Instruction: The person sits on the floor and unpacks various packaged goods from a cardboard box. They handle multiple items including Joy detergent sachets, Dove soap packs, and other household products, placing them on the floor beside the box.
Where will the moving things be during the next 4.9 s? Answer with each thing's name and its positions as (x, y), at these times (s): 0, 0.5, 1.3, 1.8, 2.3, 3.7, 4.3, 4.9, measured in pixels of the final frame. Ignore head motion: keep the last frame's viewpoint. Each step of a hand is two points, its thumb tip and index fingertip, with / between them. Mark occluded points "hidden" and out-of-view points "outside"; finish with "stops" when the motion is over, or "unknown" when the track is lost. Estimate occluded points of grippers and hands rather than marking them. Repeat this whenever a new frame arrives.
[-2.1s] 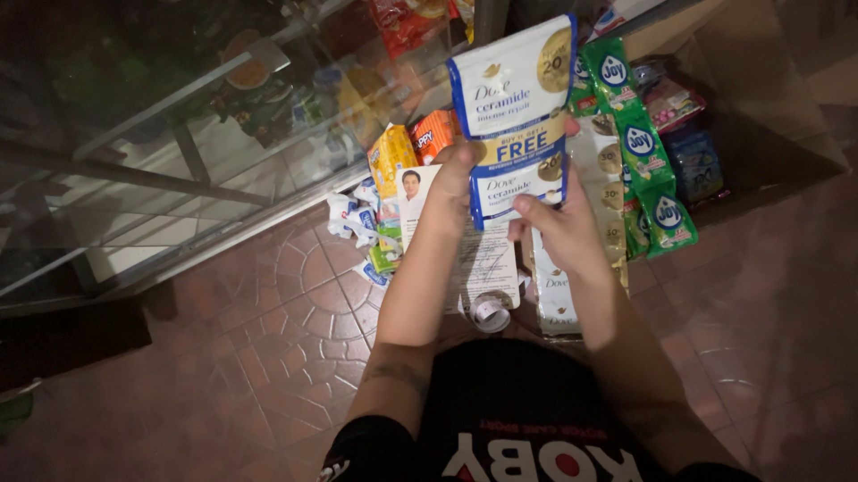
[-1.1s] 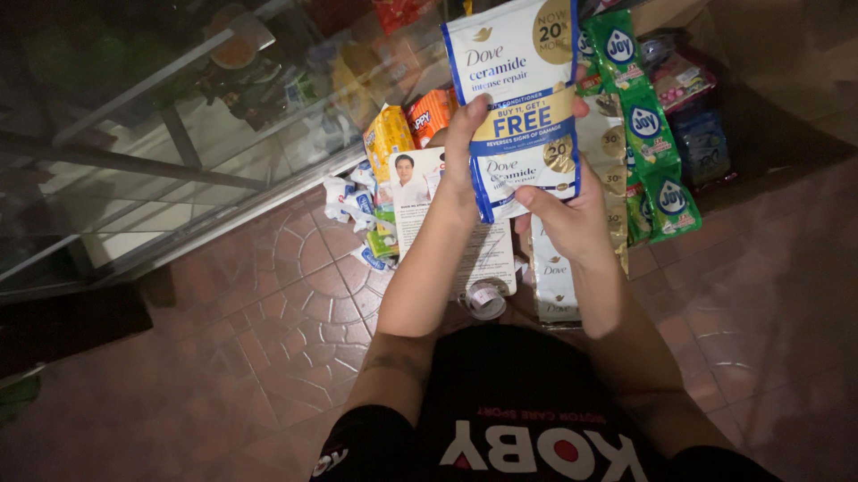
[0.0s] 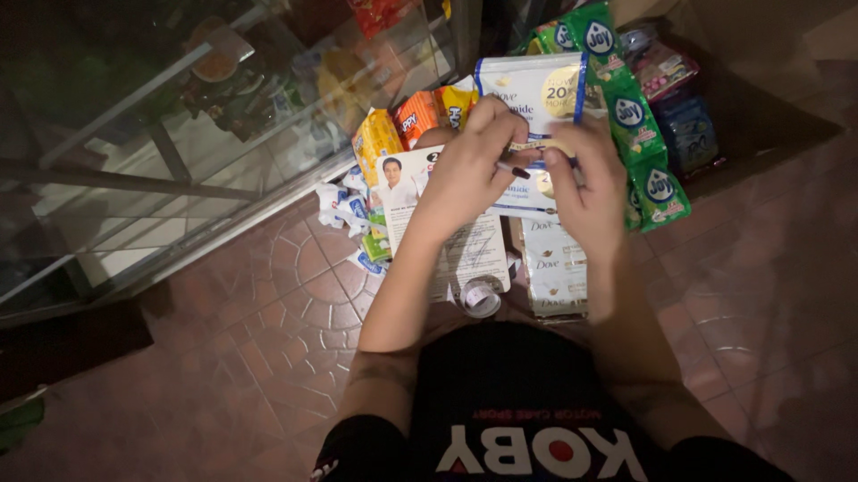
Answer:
blue and white Dove ceramide sachet strip: (534, 123) (544, 145) (561, 135) (577, 141) (566, 135) (564, 119) (552, 107) (490, 96)
blue and gold FREE promo band: (536, 145) (534, 167) (548, 165) (583, 154) (584, 147) (591, 133) (640, 108) (581, 50)
pen with black cap: (513, 170) (508, 180) (530, 192) (540, 225) hidden (478, 166) (468, 157) (476, 176)
left hand: (514, 163)/(518, 136) (520, 175)/(532, 152) (542, 165)/(545, 146) (550, 188)/(556, 180) (511, 142)/(476, 118) (511, 140)/(518, 151) (501, 133)/(510, 139) (471, 138)/(458, 97)
right hand: (547, 147)/(553, 131) (543, 164)/(543, 158) (555, 154)/(557, 149) (587, 129)/(585, 126) (586, 149)/(601, 109) (603, 123)/(636, 60) (616, 111)/(620, 79) (618, 20)/outside

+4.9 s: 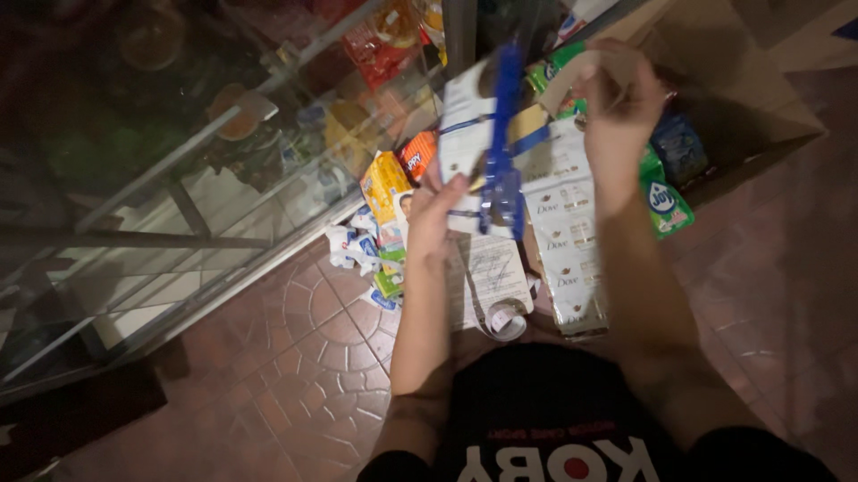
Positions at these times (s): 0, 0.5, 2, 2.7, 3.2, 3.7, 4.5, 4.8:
blue and white Dove ceramide sachet strip: (480, 141) (413, 141) (408, 171) (494, 144) (512, 118) (543, 141) (613, 95) (563, 65)
blue and gold FREE promo band: (556, 96) (513, 130) (508, 70) hidden hidden hidden hidden hidden
pen with black cap: (474, 213) (482, 226) hidden (447, 181) (471, 138) (467, 138) (458, 139) (486, 131)
left hand: (466, 179)/(451, 144) (424, 181)/(439, 172) (400, 200)/(416, 185) (491, 166)/(477, 134) (500, 121)/(495, 99) (492, 142)/(499, 124) (495, 111)/(506, 121) (523, 110)/(512, 123)
right hand: (586, 70)/(595, 53) (497, 140)/(482, 111) (509, 106)/(567, 23) (513, 167)/(536, 115) (566, 162)/(576, 120) (577, 159)/(581, 91) (820, 48)/(737, 46) (788, 13)/(676, 24)

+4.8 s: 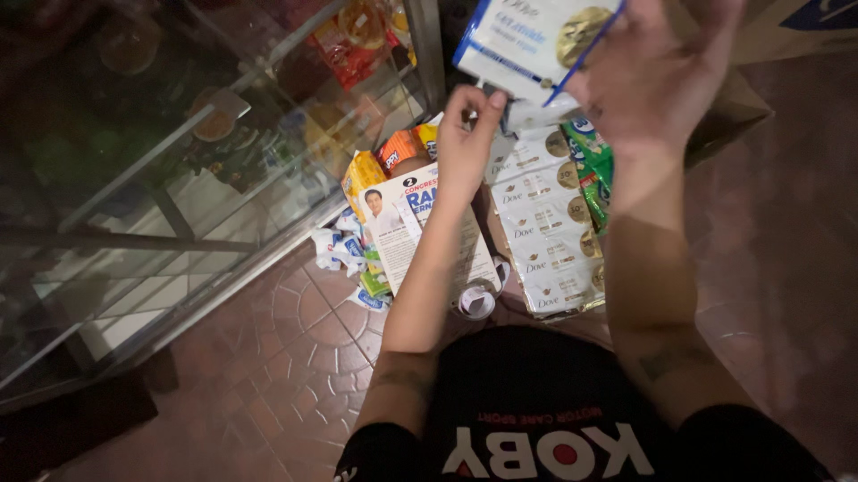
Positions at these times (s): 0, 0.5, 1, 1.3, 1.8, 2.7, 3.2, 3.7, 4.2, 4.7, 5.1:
blue and white Dove ceramide sachet strip: (536, 47) (585, 79) (538, 171) (540, 195) (529, 164) (518, 163) (530, 154) (561, 201) (544, 213) (539, 219) (506, 199)
pen with black cap: (468, 118) (476, 62) (472, 114) (478, 100) (494, 134) (530, 206) (619, 140) (701, 216) (601, 218) (582, 245) (560, 239)
left hand: (502, 96)/(492, 109) (504, 49)/(474, 13) (470, 71)/(492, 47) (491, 121)/(501, 112) (479, 140)/(484, 122) (500, 213)/(492, 202) (459, 144)/(529, 148) (545, 180)/(528, 158) (532, 232)/(531, 224) (496, 167)/(450, 133) (466, 155)/(423, 109)
right hand: outside outside (592, 247)/(588, 207) (573, 239)/(587, 222) (482, 226)/(485, 205) (510, 195)/(532, 166) (551, 143)/(574, 115) (650, 159)/(622, 170) (559, 225)/(583, 207) (560, 233)/(590, 222) (539, 230)/(562, 206)

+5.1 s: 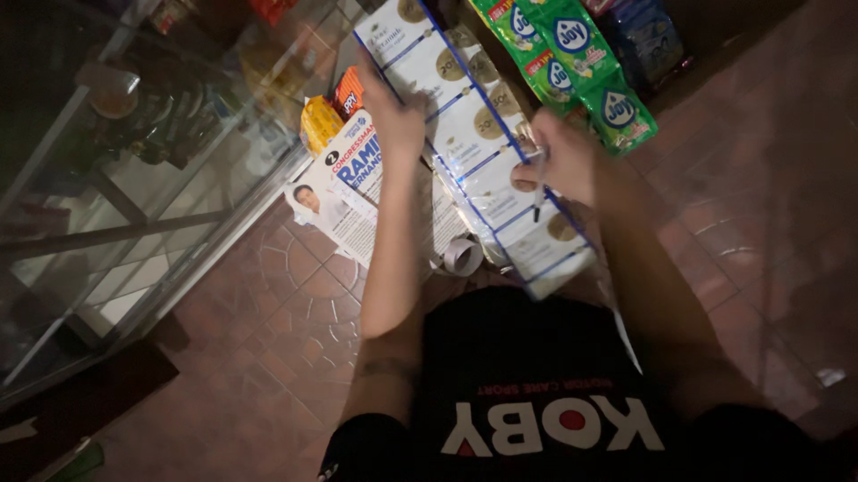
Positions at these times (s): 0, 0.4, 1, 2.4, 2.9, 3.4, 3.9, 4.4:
blue and white Dove ceramide sachet strip: (476, 145) (499, 172) (509, 163) (462, 178) outside outside outside outside
pen with black cap: (540, 185) (524, 127) (471, 91) (446, 118) hidden hidden hidden outside
left hand: (426, 96)/(364, 47) (523, 132)/(513, 85) (479, 82)/(491, 81) (452, 130)/(463, 132) outside outside outside outside
right hand: (515, 178)/(540, 146) (543, 101)/(535, 57) (502, 164)/(512, 149) (486, 215)/(502, 170) (632, 16)/outside (769, 17)/outside outside (664, 7)/outside

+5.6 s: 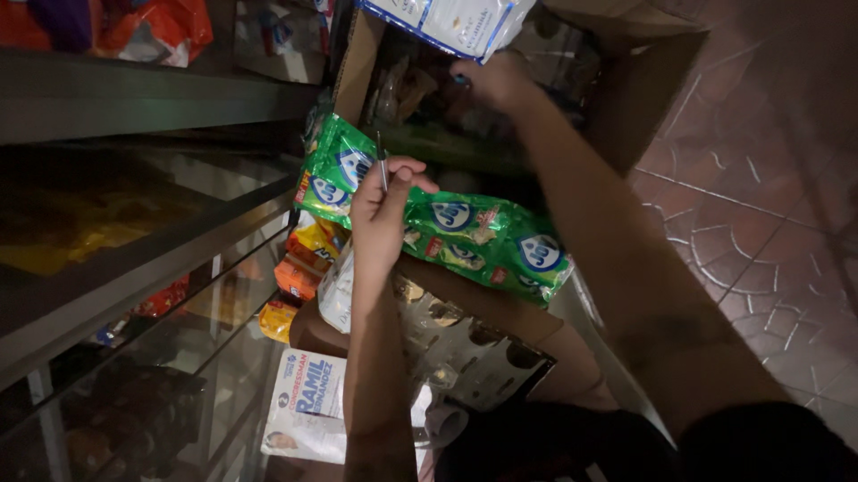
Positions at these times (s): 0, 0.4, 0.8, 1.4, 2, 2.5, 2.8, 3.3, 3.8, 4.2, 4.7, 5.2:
pen with black cap: (382, 161) (383, 161) (397, 145) (405, 137) (411, 143) (411, 129) (412, 140) (411, 143) (380, 131) hidden hidden hidden
white and gold Dove sachet strip with FREE band: hidden hidden hidden hidden hidden hidden hidden hidden (495, 108) (404, 215) (415, 317) (432, 307)
maroon and pink sachet pack: hidden hidden hidden hidden (488, 42) (405, 89) (464, 72) (483, 101) stops
dark blue sachet pack: hidden hidden hidden hidden (511, 92) (468, 92) hidden hidden hidden hidden hidden hidden
left hand: (407, 169)/(419, 165) (406, 169)/(417, 162) (418, 154)/(429, 148) (425, 151)/(437, 143) (426, 153)/(435, 141) (425, 147)/(435, 136) (427, 151)/(436, 143) (426, 149)/(434, 139) (398, 135)/(417, 136) (334, 260)/(357, 194) (370, 294)/(355, 268) (393, 257)/(382, 237)
right hand: (460, 94)/(459, 71) (500, 107)/(508, 97) (489, 38)/outside (523, 17)/outside (521, 39)/(518, 30) (440, 57)/(438, 31) (531, 18)/(558, 11) (490, 56)/(509, 52) (578, 104)/(581, 91) (480, 238)/(478, 235) (458, 347)/(435, 332) (468, 350)/(468, 339)

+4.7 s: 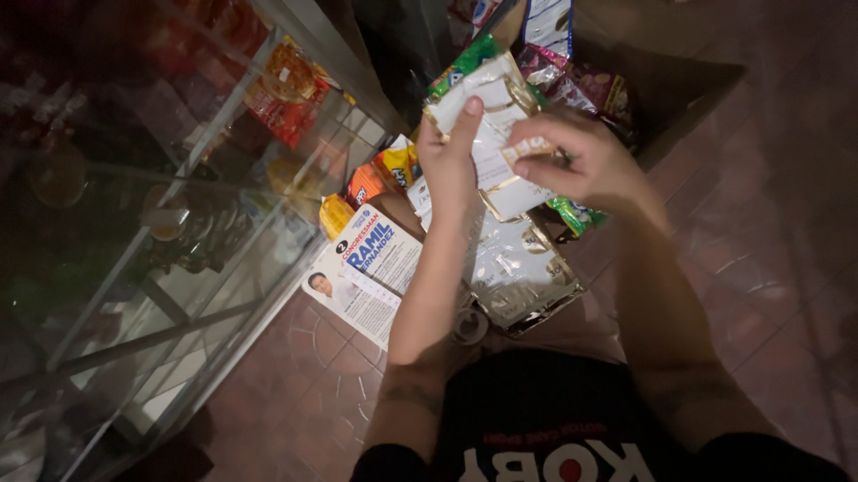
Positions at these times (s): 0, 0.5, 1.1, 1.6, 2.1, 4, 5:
pen with black cap: hidden hidden (429, 228) (436, 217) (442, 208) hidden (448, 122)
white and gold Dove sachet strip with FREE band: (493, 137) (494, 163) (475, 245) (486, 231) (477, 221) (520, 43) (532, 32)
left hand: (473, 101)/(466, 88) (484, 115)/(477, 108) (447, 230)/(432, 216) (480, 235)/(471, 228) (471, 224)/(444, 225) (416, 124)/(399, 127) (428, 149)/(426, 131)
right hand: (515, 171)/(508, 143) (511, 196)/(516, 185) (448, 224)/(452, 217) (492, 193)/(487, 189) (479, 210)/(501, 187) outside outside

